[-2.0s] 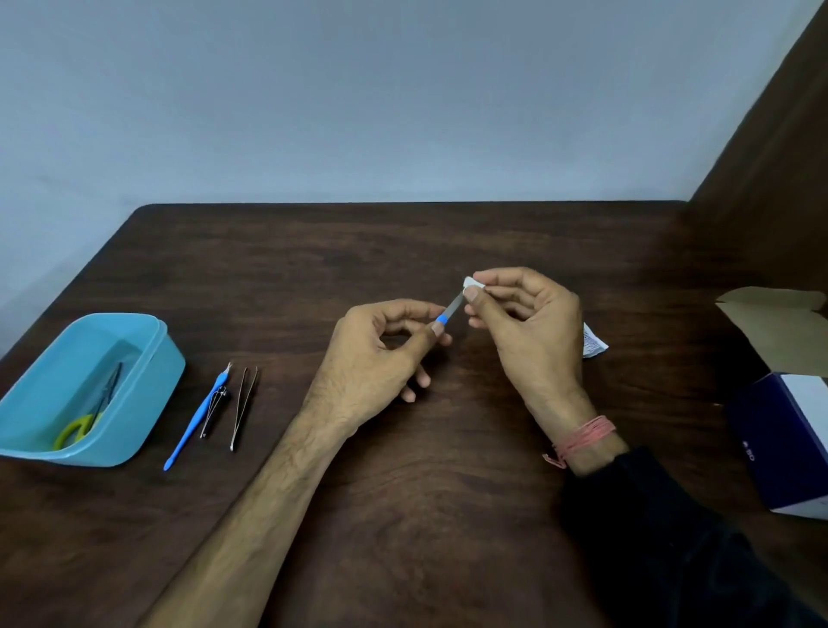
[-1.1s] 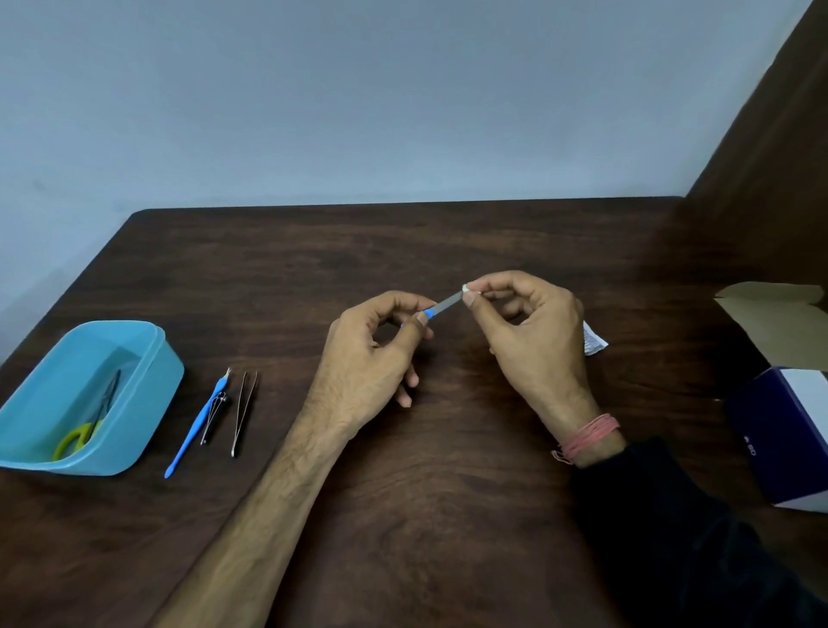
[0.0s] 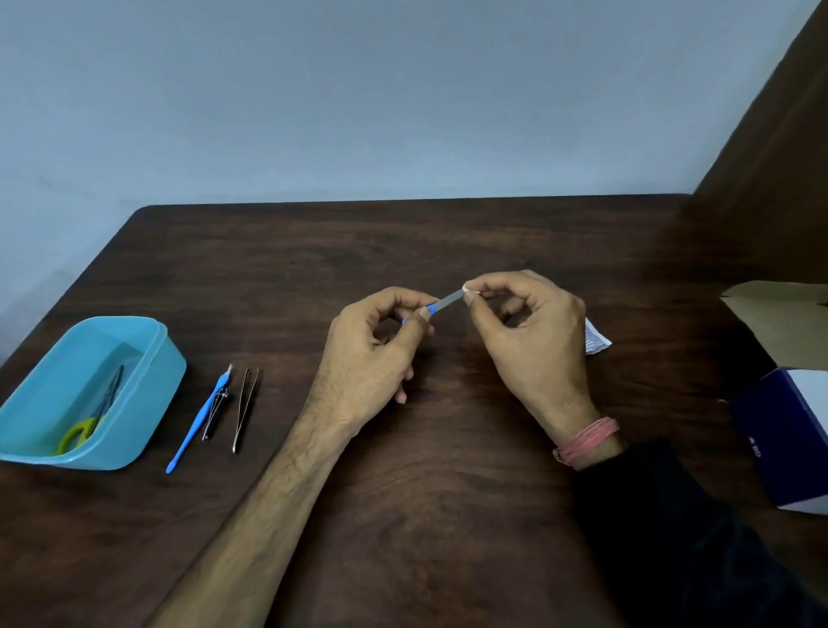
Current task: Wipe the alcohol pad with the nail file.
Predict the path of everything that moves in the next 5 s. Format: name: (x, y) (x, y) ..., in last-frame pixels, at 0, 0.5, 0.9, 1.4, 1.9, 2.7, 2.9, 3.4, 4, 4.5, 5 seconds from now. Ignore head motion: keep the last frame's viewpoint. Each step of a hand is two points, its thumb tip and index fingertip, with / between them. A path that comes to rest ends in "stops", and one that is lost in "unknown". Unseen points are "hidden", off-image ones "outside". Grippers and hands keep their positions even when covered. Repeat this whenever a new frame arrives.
small white alcohol pad: (467, 290) (461, 293) (463, 294) (460, 295) (455, 301) (443, 305) (446, 304) (441, 310) (440, 309) (462, 295) (459, 296)
right hand: (473, 295)/(472, 290) (471, 300)/(469, 293) (471, 302)/(469, 294) (471, 303)/(469, 296) (466, 307)/(465, 299) (458, 312)/(455, 306) (459, 311)/(456, 306) (453, 314)/(449, 310) (458, 312)/(452, 308) (469, 304)/(467, 298) (468, 305)/(467, 299)

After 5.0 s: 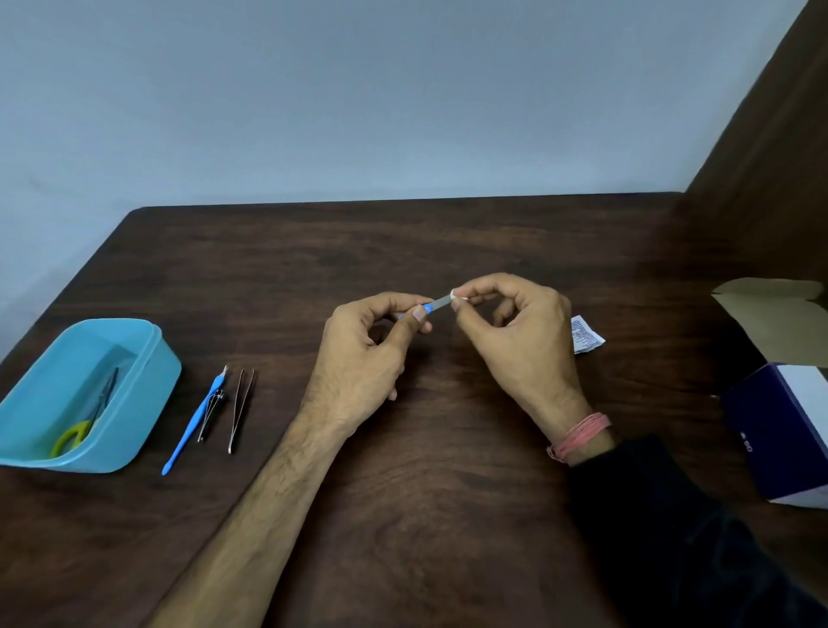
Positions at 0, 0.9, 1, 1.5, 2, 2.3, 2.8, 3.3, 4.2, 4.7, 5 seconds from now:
metal nail file with blue handle: (433, 306) (436, 300) (436, 300) (428, 303) (432, 305) (427, 302) (413, 301) (423, 294) (432, 308) (437, 297) (438, 298)
small white alcohol pad: (453, 295) (457, 289) (462, 288) (438, 299) (440, 298) (433, 299) (432, 293) (435, 293) (440, 289) (428, 309) (426, 308)
left hand: (414, 310)/(427, 306) (414, 305)/(430, 298) (410, 305)/(430, 296) (407, 312)/(436, 293) (415, 311)/(439, 302) (415, 308)/(436, 305) (419, 306)/(432, 298) (413, 306)/(426, 297) (432, 321)/(436, 305) (419, 316)/(434, 307) (416, 315)/(433, 307)
right hand: (462, 304)/(461, 298) (464, 298)/(463, 294) (467, 299)/(466, 294) (447, 309)/(446, 303) (451, 306)/(446, 303) (446, 308)/(443, 300) (444, 307)/(442, 300) (444, 303)/(448, 296) (449, 302)/(449, 291) (445, 314)/(440, 309) (442, 317)/(435, 310)

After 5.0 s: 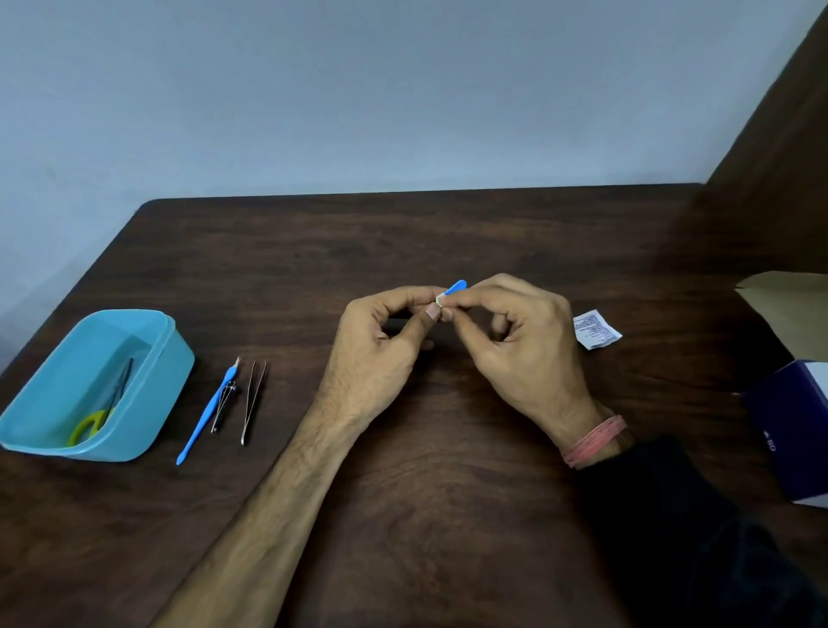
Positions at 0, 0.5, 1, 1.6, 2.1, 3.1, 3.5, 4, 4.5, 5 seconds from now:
small white alcohol pad: (440, 300) (449, 296) (443, 296) (464, 276) (462, 279) (454, 282) (448, 289) (456, 282) (452, 289) (439, 304)
left hand: (430, 308)/(447, 299) (431, 308)/(452, 302) (430, 308)/(448, 296) (447, 318)/(443, 285) (435, 306)/(444, 302) stops
right hand: (456, 310)/(448, 303) (468, 302)/(460, 296) (462, 303)/(455, 297) (474, 293)/(473, 284) (475, 291)/(472, 283) (468, 294)/(462, 285) (465, 296)/(461, 288) (469, 291)/(466, 283) (461, 299)/(459, 295) (456, 309)/(448, 303)

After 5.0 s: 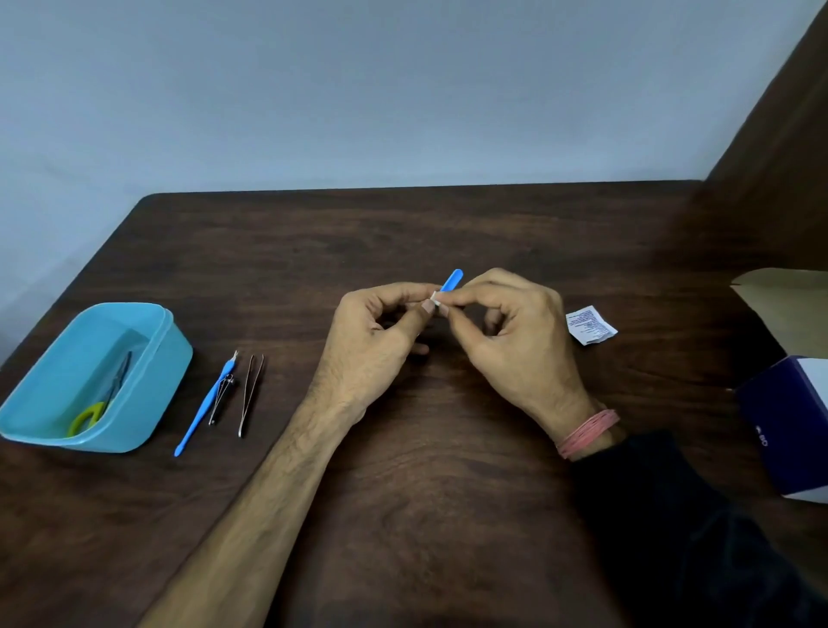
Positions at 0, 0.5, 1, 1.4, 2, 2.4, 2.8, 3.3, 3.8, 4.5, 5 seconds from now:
metal nail file with blue handle: (446, 286) (428, 317) (425, 321) (416, 309) (422, 332) (419, 336) (413, 338) (413, 326) (412, 329) (416, 332) (420, 338)
small white alcohol pad: (435, 299) (431, 312) (424, 321) (418, 322) (419, 327) (417, 335) (411, 344) (403, 366) (400, 374) (412, 349) (429, 324)
left hand: (426, 303)/(445, 297) (421, 285)/(435, 295) (421, 288)/(427, 305) (410, 285)/(409, 300) (417, 293)/(414, 302) (416, 296)/(413, 306) (419, 300)/(414, 308) (416, 297)/(409, 306) (414, 295)/(409, 306) (418, 299)/(413, 309) (418, 301)/(416, 314)
right hand: (452, 304)/(445, 298) (450, 309)/(440, 304) (451, 312)/(429, 308) (439, 324)/(429, 318) (437, 325)/(427, 321) (443, 323)/(422, 324) (432, 336)/(418, 335) (423, 360)/(409, 359) (421, 367)/(408, 364) (428, 348)/(418, 345) (447, 324)/(439, 316)

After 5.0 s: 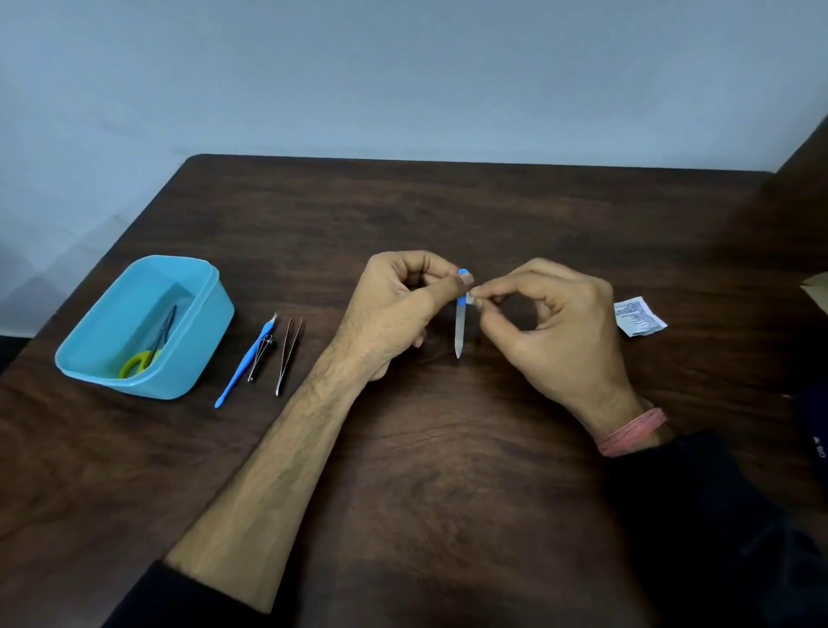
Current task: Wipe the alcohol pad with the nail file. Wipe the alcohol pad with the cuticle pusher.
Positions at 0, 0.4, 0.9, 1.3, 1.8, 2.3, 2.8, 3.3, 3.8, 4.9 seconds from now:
metal nail file with blue handle: (461, 312) (469, 301) (357, 276) (95, 305) (153, 319) (166, 331) stops
small white alcohol pad: (471, 299) (485, 285) (427, 314) (271, 309) (273, 345) (306, 360) (318, 365) (348, 372) (500, 306) (543, 257)
blue cuticle pusher: (246, 361) (246, 361) (246, 361) (246, 361) (246, 361) (246, 361) (246, 359) (241, 384) (442, 315) (512, 279)
left hand: (461, 275)/(457, 289) (460, 273)/(463, 265) (316, 326)/(312, 323) (51, 301)/(48, 316) (150, 319)/(117, 320) (130, 312)/(81, 314) (228, 388)/(210, 366) (203, 430)/(196, 435) (428, 358)/(425, 367) (494, 297)/(505, 286)
right hand: (490, 300)/(483, 292) (496, 290)/(495, 285) (435, 316)/(432, 314) (280, 310)/(279, 309) (280, 344)/(279, 342) (311, 357)/(311, 354) (323, 365)/(325, 361) (353, 378)/(346, 359) (505, 311)/(500, 301) (546, 261)/(548, 255)

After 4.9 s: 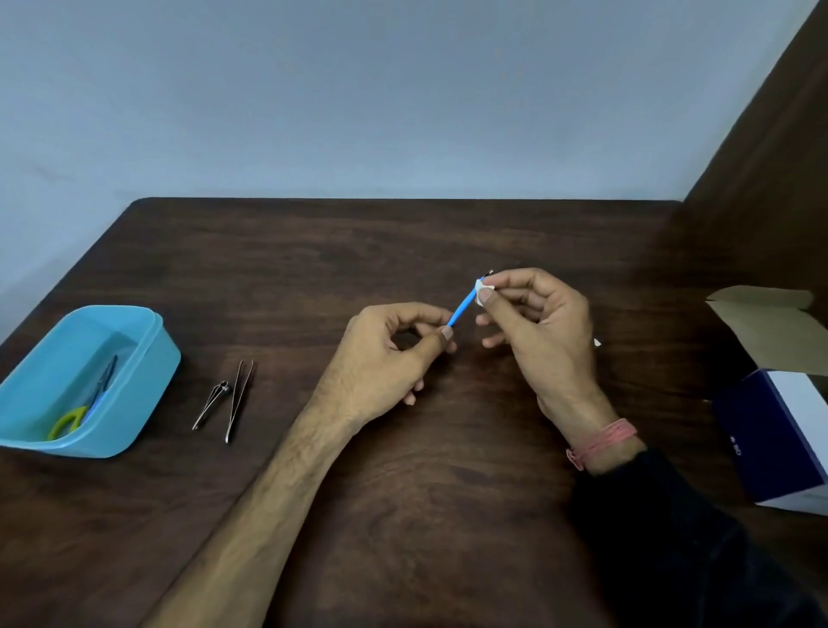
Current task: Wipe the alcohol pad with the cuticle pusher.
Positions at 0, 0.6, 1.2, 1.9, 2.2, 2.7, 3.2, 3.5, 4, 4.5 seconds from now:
small white alcohol pad: (484, 290) (467, 294) (481, 294) (475, 290) (477, 283) (484, 287) stops
left hand: (441, 330)/(452, 319) (435, 342)/(457, 318) (435, 333)/(450, 319) (435, 333)/(454, 309) (439, 335)/(457, 307) (442, 334)/(461, 307) (445, 326)/(456, 323) (440, 319)/(456, 333) stops
right hand: (487, 293)/(488, 288) (472, 300)/(477, 296) (484, 294)/(488, 294) (481, 298)/(477, 285) (484, 290)/(480, 284) (489, 295)/(481, 289) (483, 302)/(477, 297) (484, 300)/(477, 299) (482, 302)/(480, 304) (486, 293)/(491, 294)

